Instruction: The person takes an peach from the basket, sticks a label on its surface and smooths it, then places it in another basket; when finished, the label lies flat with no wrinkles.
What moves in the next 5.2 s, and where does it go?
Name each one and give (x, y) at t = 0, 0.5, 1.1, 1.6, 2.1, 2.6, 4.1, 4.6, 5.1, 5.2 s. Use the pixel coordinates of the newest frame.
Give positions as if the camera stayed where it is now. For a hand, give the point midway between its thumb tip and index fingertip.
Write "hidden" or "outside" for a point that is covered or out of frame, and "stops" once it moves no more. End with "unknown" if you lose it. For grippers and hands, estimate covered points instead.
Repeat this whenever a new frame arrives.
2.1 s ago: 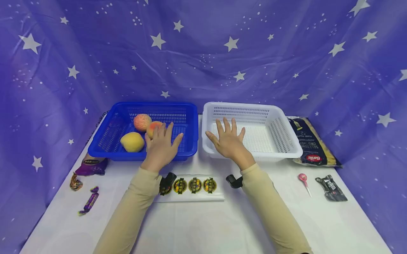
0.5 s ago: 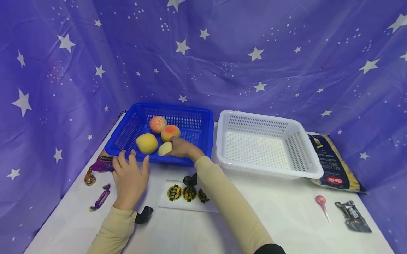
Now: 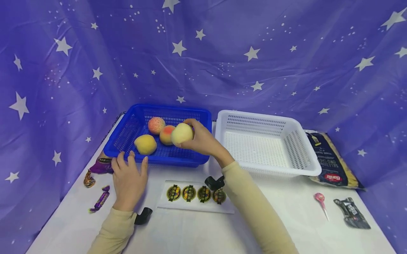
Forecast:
pale peach with red blush: (182, 135) (221, 165) (256, 200) (249, 194) (248, 195) (249, 194) hidden (253, 192) stops
left hand: (136, 157) (136, 157) (137, 157) (144, 159) (214, 198) (219, 183) (222, 182) (219, 185) stops
right hand: (180, 135) (224, 167) (253, 204) (250, 196) (248, 196) (252, 186) (226, 186) (226, 189) (227, 196) (225, 199)

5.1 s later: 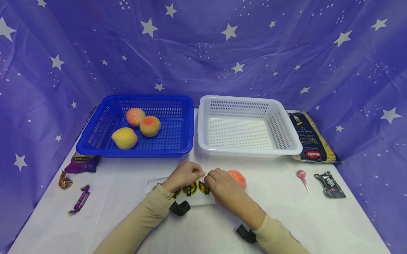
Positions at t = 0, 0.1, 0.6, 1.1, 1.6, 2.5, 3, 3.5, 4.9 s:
pale peach with red blush: (235, 181) (235, 181) (235, 181) (235, 181) (235, 183) (217, 181) (218, 185) (215, 185) (209, 157)
round black and yellow label: (205, 187) (203, 188) (200, 191) (222, 181) (244, 165) (233, 180) (229, 183) (223, 185) (218, 153)
round black and yellow label: (189, 188) (188, 188) (188, 185) (187, 181) (186, 178) stops
white label backing sheet: (185, 192) (185, 191) (182, 184) (180, 183) stops
left hand: (204, 178) (202, 176) (199, 172) (203, 167) (243, 184) (221, 180) (221, 186) (223, 176) (216, 157)
right hand: (211, 186) (209, 188) (206, 194) (231, 185) (256, 170) (244, 177) (235, 182) (230, 180) (258, 158)

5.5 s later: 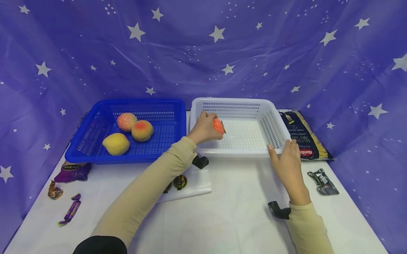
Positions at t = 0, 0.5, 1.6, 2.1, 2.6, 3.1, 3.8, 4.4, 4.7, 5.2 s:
pale peach with red blush: (216, 127) (216, 139) (212, 139) stops
yellow peach with orange spot: (142, 131) (142, 131) (142, 131) (142, 131) (142, 131) (139, 131) (134, 124) (186, 141) (218, 168) (224, 180)
round black and yellow label: (223, 127) (222, 140) stops
left hand: (221, 127) (219, 138) (191, 130) (137, 168) (135, 165) stops
right hand: (284, 144) (282, 144) (282, 144) (240, 136) (152, 121) (135, 126) (133, 122) (191, 142) (222, 170) (230, 180)

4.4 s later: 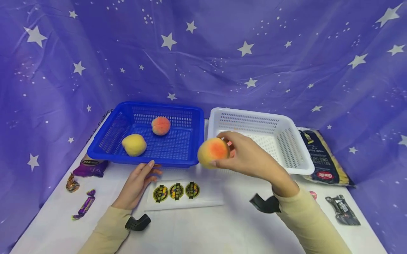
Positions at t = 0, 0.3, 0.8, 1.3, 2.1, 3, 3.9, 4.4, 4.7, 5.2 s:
yellow peach with orange spot: (214, 153) (240, 184) (244, 195) (244, 195) (250, 192) stops
round black and yellow label: (192, 190) (192, 190) (192, 190) (192, 190) (193, 191) (213, 198) (208, 201) (203, 206) (210, 206) (220, 207)
white label backing sheet: (184, 194) (184, 194) (184, 194) (184, 194) (187, 196) (204, 198) (203, 199) (201, 199) (196, 197) (191, 195)
left hand: (152, 168) (152, 169) (153, 168) (179, 181) (192, 181) (214, 185) (208, 184) (207, 186) (203, 183) (210, 181)
right hand: (215, 153) (241, 184) (246, 194) (245, 194) (234, 188) (212, 197) (212, 203) (211, 213) (208, 224) (230, 214)

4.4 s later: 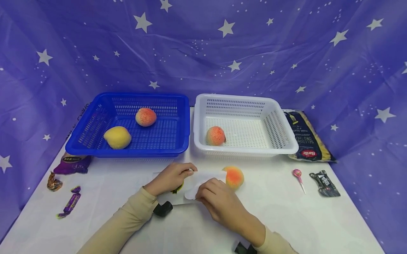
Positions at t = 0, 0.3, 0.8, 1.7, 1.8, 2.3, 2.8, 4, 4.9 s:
yellow peach with orange spot: (233, 178) (233, 178) (233, 178) (228, 174) (225, 171) (224, 172) (224, 173) (220, 177) (215, 162)
round black and yellow label: (191, 194) (198, 194) (208, 193) (249, 171) (248, 173) (237, 177) (235, 178) (224, 175) (221, 160)
white label backing sheet: (189, 188) (184, 186) (177, 185) stops
left hand: (195, 174) (191, 172) (197, 169) (230, 172) (225, 169) (225, 170) (225, 169) (221, 166) (220, 162)
right hand: (198, 201) (194, 211) (216, 200) (260, 176) (258, 176) (246, 179) (245, 179) (233, 175) (288, 148)

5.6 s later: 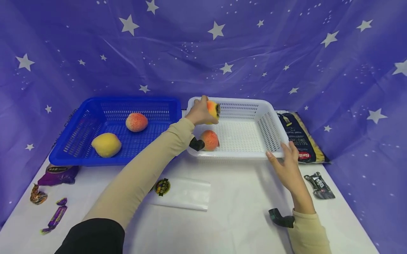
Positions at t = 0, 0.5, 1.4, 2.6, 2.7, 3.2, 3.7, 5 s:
yellow peach with orange spot: (211, 111) (209, 119) (210, 122) (207, 124) (207, 124) (207, 124) (207, 124) hidden
speckled red peach: (137, 122) (137, 122) (137, 122) (137, 122) (137, 122) (137, 122) (134, 122) (162, 115)
left hand: (215, 111) (212, 119) (215, 123) (134, 167) stops
right hand: (280, 149) (279, 150) (280, 150) (271, 149) (258, 148) (160, 125) (135, 117) (160, 116)

